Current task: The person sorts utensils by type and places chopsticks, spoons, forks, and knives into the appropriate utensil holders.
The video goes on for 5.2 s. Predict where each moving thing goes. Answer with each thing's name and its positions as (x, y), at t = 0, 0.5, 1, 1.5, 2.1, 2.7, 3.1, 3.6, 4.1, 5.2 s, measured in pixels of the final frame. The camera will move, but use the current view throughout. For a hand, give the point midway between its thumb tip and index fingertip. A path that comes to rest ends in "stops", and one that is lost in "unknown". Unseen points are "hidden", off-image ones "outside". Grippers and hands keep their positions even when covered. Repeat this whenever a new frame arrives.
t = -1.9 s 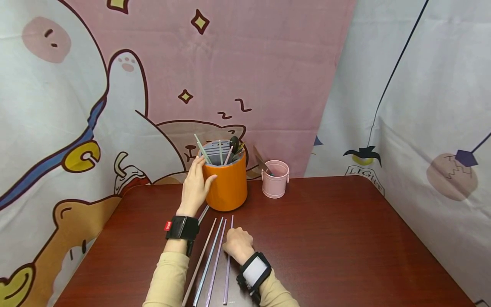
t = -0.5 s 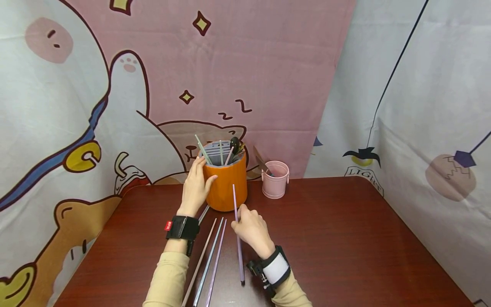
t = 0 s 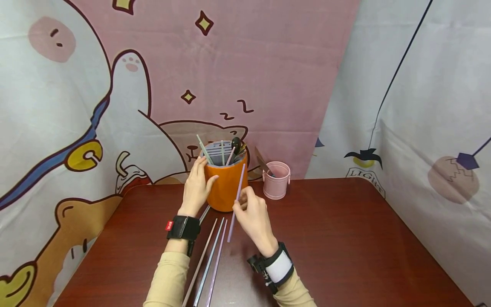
purple chopstick: (236, 203) (244, 167) (231, 155) (224, 153) (217, 152) (206, 154) stops
purple chopstick: (218, 263) (218, 263) (218, 263) (218, 263) (218, 263) (218, 263) (218, 263) (218, 263) (217, 263) (230, 263)
right hand: (236, 202) (241, 168) (227, 155) (221, 157) (217, 159) (217, 164) (225, 189) (225, 211) (220, 246) (225, 249)

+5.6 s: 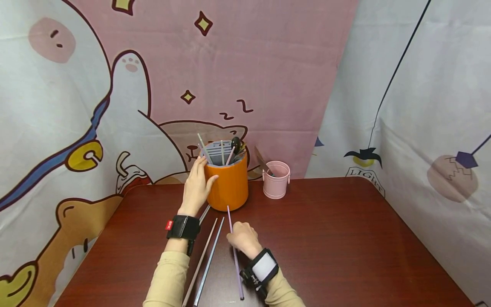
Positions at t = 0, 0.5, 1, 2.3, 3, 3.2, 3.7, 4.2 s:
purple chopstick: (235, 252) (231, 238) (232, 209) (239, 156) (222, 153) (219, 152) (205, 154) (205, 154)
right hand: (230, 241) (229, 228) (230, 206) (235, 155) (218, 159) (217, 159) (216, 161) (216, 164)

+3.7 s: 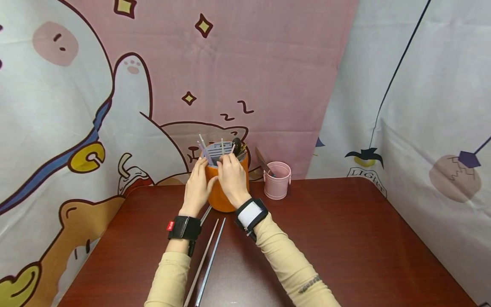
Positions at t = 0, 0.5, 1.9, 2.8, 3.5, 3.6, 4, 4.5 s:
light blue chopstick: (211, 262) (211, 262) (211, 262) (210, 262) (219, 259) (220, 258) (221, 250) (222, 231)
right hand: (217, 162) (217, 165) (220, 219) (216, 247) (219, 245) (219, 244) (219, 236) (221, 219)

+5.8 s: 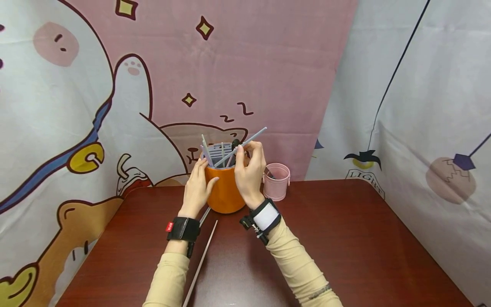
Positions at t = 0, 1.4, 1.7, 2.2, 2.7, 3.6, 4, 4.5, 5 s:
light blue chopstick: (240, 148) (214, 153) stops
beige chopstick: (201, 263) (201, 263) (201, 263) (201, 263) (201, 263) (200, 264) (203, 263) (214, 261) (220, 254)
right hand: (239, 145) (216, 161) (215, 161) (218, 174) (221, 201) (205, 250) (207, 250) (210, 251) (217, 245)

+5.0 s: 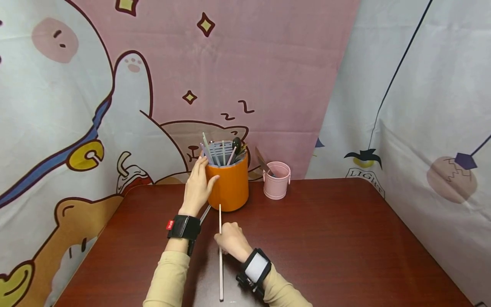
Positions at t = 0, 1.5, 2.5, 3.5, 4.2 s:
beige chopstick: (221, 252) (244, 153) (219, 151) (212, 152) (212, 152)
right hand: (217, 243) (238, 154) (219, 158) (220, 164) (239, 187)

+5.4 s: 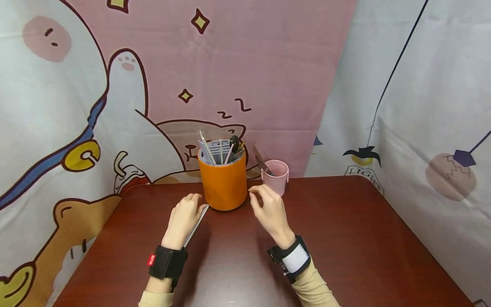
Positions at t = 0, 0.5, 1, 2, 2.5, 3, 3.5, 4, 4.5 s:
pale green chopstick: (192, 234) (192, 234) (190, 237) (195, 242) (200, 233) (221, 222) (228, 218) (235, 210) (237, 210)
left hand: (200, 204) (185, 231) (181, 242) (191, 250) (197, 242) (216, 233) (223, 230) (204, 229) (184, 239)
right hand: (250, 194) (249, 196) (246, 199) (241, 205) (231, 210) (225, 213) (227, 210) (233, 204) (235, 204)

